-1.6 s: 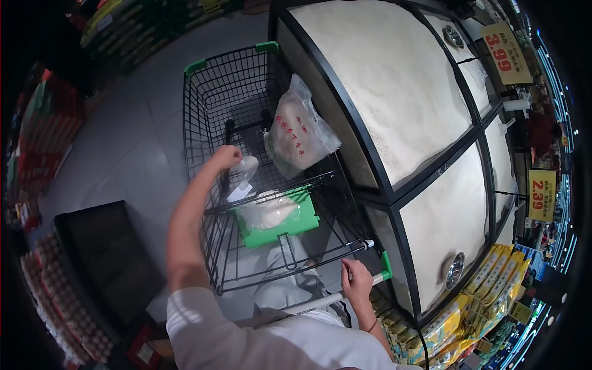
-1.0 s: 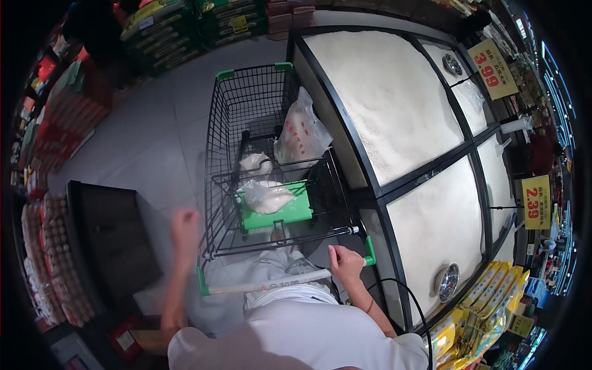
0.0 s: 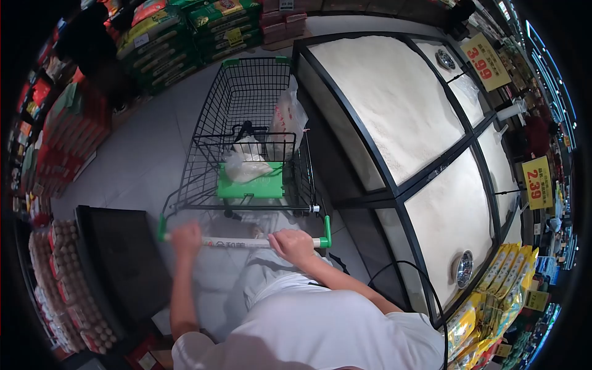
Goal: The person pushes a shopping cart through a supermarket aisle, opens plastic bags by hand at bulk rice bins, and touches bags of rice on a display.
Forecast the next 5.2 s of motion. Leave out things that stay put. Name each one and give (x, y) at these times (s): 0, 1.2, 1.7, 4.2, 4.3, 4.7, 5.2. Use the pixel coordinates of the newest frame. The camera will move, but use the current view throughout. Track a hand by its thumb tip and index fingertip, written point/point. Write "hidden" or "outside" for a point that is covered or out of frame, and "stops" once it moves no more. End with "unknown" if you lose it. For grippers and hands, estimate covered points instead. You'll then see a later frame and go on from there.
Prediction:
shopping cart with green trim: (252, 153) (209, 50) (234, 26) hidden outside outside (384, 2)
left hand: (195, 225)/(194, 231) (166, 93)/(160, 99) (183, 52)/(179, 57) unknown
right hand: (271, 237)/(281, 242) (211, 85)/(217, 92) (219, 48)/(224, 55) unknown

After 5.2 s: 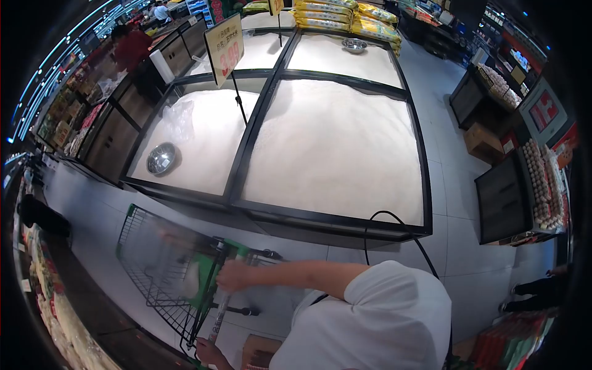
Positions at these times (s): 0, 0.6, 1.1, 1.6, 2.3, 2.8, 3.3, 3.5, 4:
shopping cart with green trim: (178, 271) (146, 250) (118, 239) (104, 227) (100, 205) (98, 194) (93, 177) (92, 171) (97, 154)
left hand: (197, 338)/(204, 343) (156, 312)/(162, 318) (121, 291)/(127, 298) (103, 274)/(107, 279) (91, 253)/(94, 258) (85, 237)/(87, 242) (78, 214)/(79, 219) (78, 204)/(79, 209) (83, 178)/(83, 182)
right hand: (221, 283)/(229, 281) (174, 263)/(182, 262) (136, 249)/(144, 250) (118, 240)/(122, 239) (102, 227)/(109, 228) (96, 219)/(102, 220) (87, 206)/(91, 208) (86, 199)/(90, 201) (90, 176)/(94, 180)

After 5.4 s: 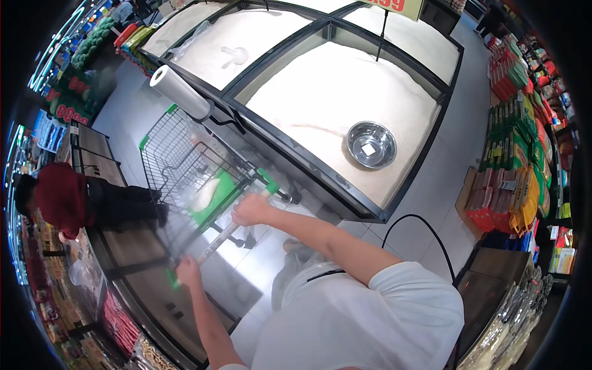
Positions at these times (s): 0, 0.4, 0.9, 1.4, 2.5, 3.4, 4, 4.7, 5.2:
shopping cart with green trim: (196, 180) (179, 166) (163, 147) (153, 132) (132, 107) (128, 90) (123, 83) (119, 80) (119, 73)
left hand: (187, 254)/(190, 263) (162, 232)/(162, 240) (140, 203)/(142, 210) (128, 173)/(130, 180) (108, 126)/(109, 133) (105, 105)/(106, 111) (107, 89)/(107, 93) (103, 86)/(102, 88) (122, 83)/(116, 86)
right hand: (235, 215)/(245, 214) (198, 195)/(211, 193) (169, 165)/(180, 165) (154, 136)/(164, 137) (132, 93)/(137, 94) (125, 77)/(130, 78) (127, 66)/(131, 65) (121, 64)/(123, 63) (120, 62)/(123, 62)

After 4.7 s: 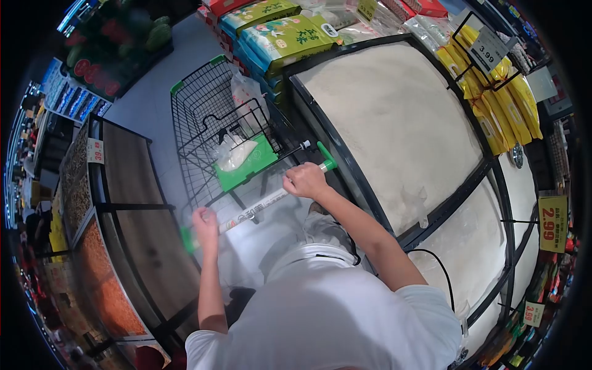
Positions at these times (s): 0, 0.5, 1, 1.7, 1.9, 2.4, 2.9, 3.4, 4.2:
shopping cart with green trim: (227, 141) (225, 106) (229, 97) (237, 83) stops
clear plastic bag of rice: (236, 153) (236, 153) (222, 121) (307, 49) (364, 72) (392, 117) (393, 134) stops
left hand: (211, 213)/(205, 210) (225, 136)/(206, 132) (202, 129)/(200, 128) (297, 48)/(291, 50) (362, 54)/(356, 54) (402, 106)/(402, 98) (392, 127)/(395, 125) (398, 130)/(400, 126) (398, 129)/(400, 127)
right hand: (286, 179)/(295, 181) (270, 151)/(280, 152) (263, 137)/(270, 136) (330, 81)/(336, 60) (365, 79)/(369, 65) (397, 115)/(398, 114) (393, 133)/(402, 129) (398, 135)/(404, 131) (399, 138)/(402, 135)

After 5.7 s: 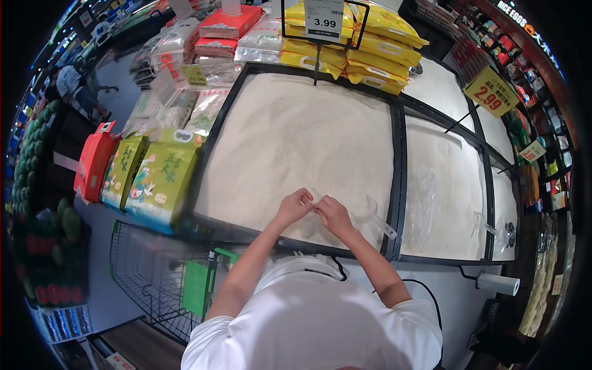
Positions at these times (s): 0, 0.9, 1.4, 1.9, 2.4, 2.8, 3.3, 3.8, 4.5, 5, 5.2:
clear plastic bag of rice: (312, 211) (326, 203) (335, 205) (345, 201) (355, 195) (369, 169) (349, 165) (336, 164) (348, 134) (348, 132) (349, 128)
left hand: (310, 204)/(308, 201) (320, 216)/(316, 203) (333, 202)/(337, 196) (333, 191)/(332, 183) (312, 181)/(316, 183) (311, 188)/(305, 182) (341, 138)/(341, 135) (329, 120)/(330, 122) (304, 86)/(307, 87) (301, 85)/(302, 87) (298, 85)/(300, 87)
right hand: (317, 211)/(317, 208) (340, 186)/(341, 181) (350, 202)/(331, 200) (372, 197)/(358, 190) (386, 172)/(391, 165) (386, 142)/(392, 136) (345, 151)/(352, 141) (347, 180)/(352, 180) (392, 135)/(393, 128) (403, 126)/(404, 121) (405, 122)/(407, 122)

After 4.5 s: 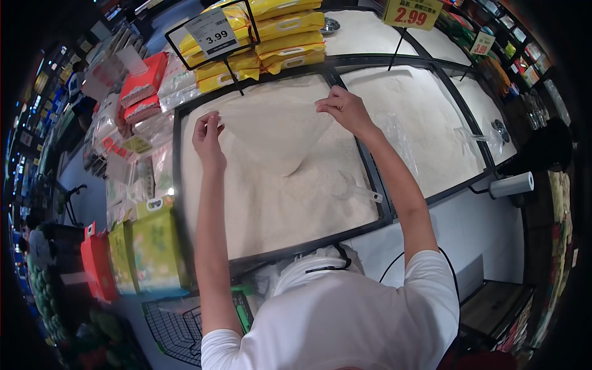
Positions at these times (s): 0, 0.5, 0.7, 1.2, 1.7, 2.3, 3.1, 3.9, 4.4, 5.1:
shopping cart with green trim: (183, 326) (183, 326) (183, 326) (183, 326) (183, 326) (183, 326) (183, 326) (193, 364) (181, 364) outside
clear plastic bag of rice: (276, 134) (271, 135) (268, 132) (270, 128) (290, 144) (225, 222) (213, 235) stops
left hand: (212, 115)/(216, 114) (206, 119)/(209, 118) (202, 122)/(206, 121) (206, 114)/(208, 114) (245, 150)/(254, 142) (212, 245)/(206, 236) (211, 250)/(193, 243) (263, 365)/(269, 367) outside outside
right hand: (319, 109)/(318, 102) (322, 97)/(321, 91) (320, 93)/(323, 90) (321, 84)/(321, 79) (257, 190)/(256, 129) (234, 195)/(224, 196) (225, 245)/(213, 233) (242, 325)/(248, 317) (226, 331)/(232, 326) (186, 347)/(192, 343)

